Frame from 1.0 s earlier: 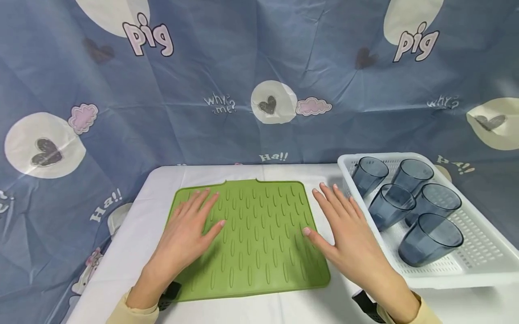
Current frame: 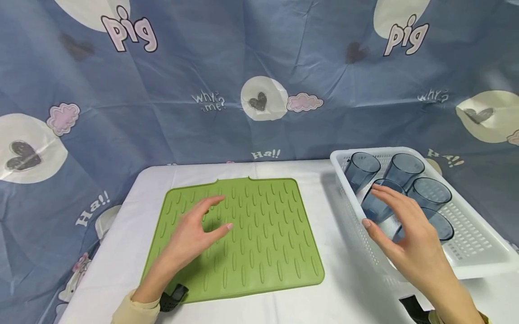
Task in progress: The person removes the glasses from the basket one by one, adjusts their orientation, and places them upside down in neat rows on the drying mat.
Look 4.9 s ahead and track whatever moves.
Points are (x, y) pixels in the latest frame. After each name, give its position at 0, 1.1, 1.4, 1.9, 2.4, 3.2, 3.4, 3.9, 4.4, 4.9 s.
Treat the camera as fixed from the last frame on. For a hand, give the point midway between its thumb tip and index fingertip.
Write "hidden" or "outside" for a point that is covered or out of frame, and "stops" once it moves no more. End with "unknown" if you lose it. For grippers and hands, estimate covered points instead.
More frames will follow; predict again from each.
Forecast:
blue translucent glass: (431, 231) (431, 231) (431, 231) (418, 233) (418, 233) (427, 228) (430, 225) (432, 212) (411, 198) (375, 196)
left hand: (223, 210) (234, 216) (234, 217) (230, 219) (230, 220) (231, 221) (231, 221) (230, 219) (231, 215) (231, 213)
right hand: (362, 206) (422, 205) (417, 211) (414, 220) (413, 222) (426, 215) (432, 213) (444, 200) (434, 190) (395, 191)

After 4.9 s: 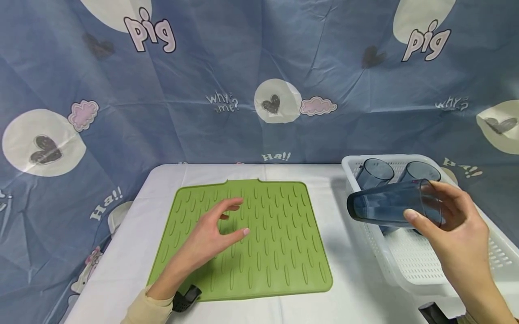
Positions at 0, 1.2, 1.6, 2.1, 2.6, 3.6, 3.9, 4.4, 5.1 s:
blue translucent glass: (396, 204) (343, 200) (328, 201) (314, 206) (304, 208) (302, 208) (302, 208) (299, 209) (292, 209)
left hand: (242, 214) (255, 205) (264, 203) (276, 207) (282, 210) (278, 210) (278, 209) (273, 207) (267, 204)
right hand: (411, 199) (364, 195) (350, 197) (336, 200) (326, 202) (320, 203) (320, 203) (318, 205) (314, 206)

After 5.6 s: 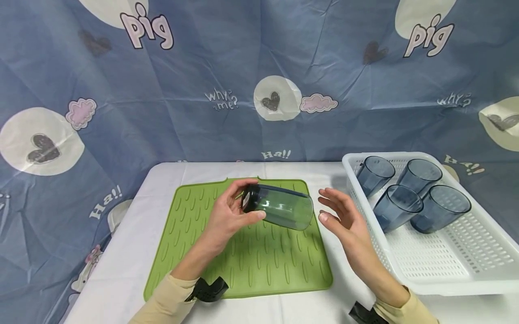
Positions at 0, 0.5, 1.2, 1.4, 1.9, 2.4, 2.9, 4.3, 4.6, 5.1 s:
blue translucent glass: (278, 206) (260, 206) (229, 201) (220, 201) (203, 196) (195, 193) (191, 189) stops
left hand: (255, 199) (238, 197) (209, 192) (202, 192) (189, 186) (183, 180) (183, 174) (183, 174) (179, 173) (168, 175)
right hand: (318, 203) (323, 204) (332, 206) (332, 207) (330, 208) (330, 210) (329, 210) stops

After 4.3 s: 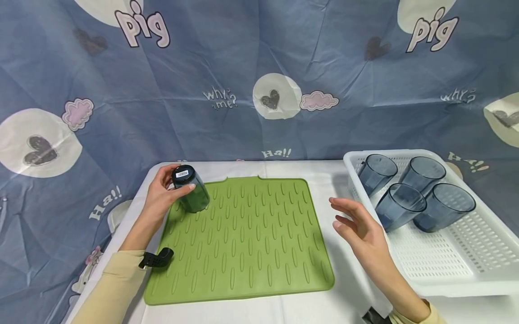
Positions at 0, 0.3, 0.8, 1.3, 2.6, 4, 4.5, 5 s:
left hand: (182, 174) (178, 174) (167, 176) (173, 187) (220, 201) unknown
right hand: (329, 212) (328, 212) (326, 212) (329, 214) (385, 210) (399, 190) (388, 197) (386, 198)

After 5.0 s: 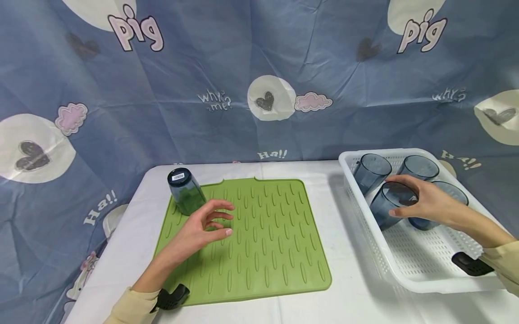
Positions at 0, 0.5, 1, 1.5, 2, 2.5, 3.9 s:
blue translucent glass: (392, 204) (394, 201) (400, 195) (407, 188) (408, 178) (396, 177) (337, 188)
right hand: (380, 197) (383, 191) (390, 185) (398, 176) (413, 163) (411, 164) (361, 178)

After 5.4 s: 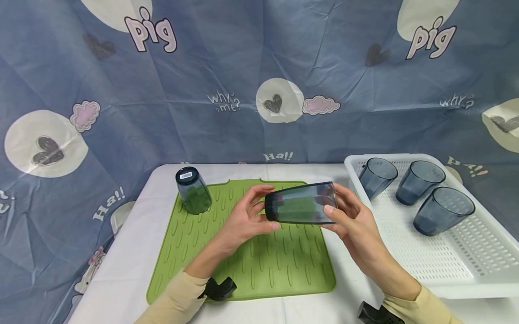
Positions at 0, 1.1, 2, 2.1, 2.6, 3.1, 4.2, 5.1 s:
blue translucent glass: (302, 203) (296, 204) (290, 204) (287, 204) (272, 206) (259, 203) (243, 193) (239, 187)
left hand: (271, 206) (271, 204) (263, 201) (261, 201) (250, 198) (243, 192) (236, 179) (233, 174)
right hand: (322, 196) (315, 198) (317, 199) (317, 199) (324, 200) (328, 202) (328, 207) (325, 209)

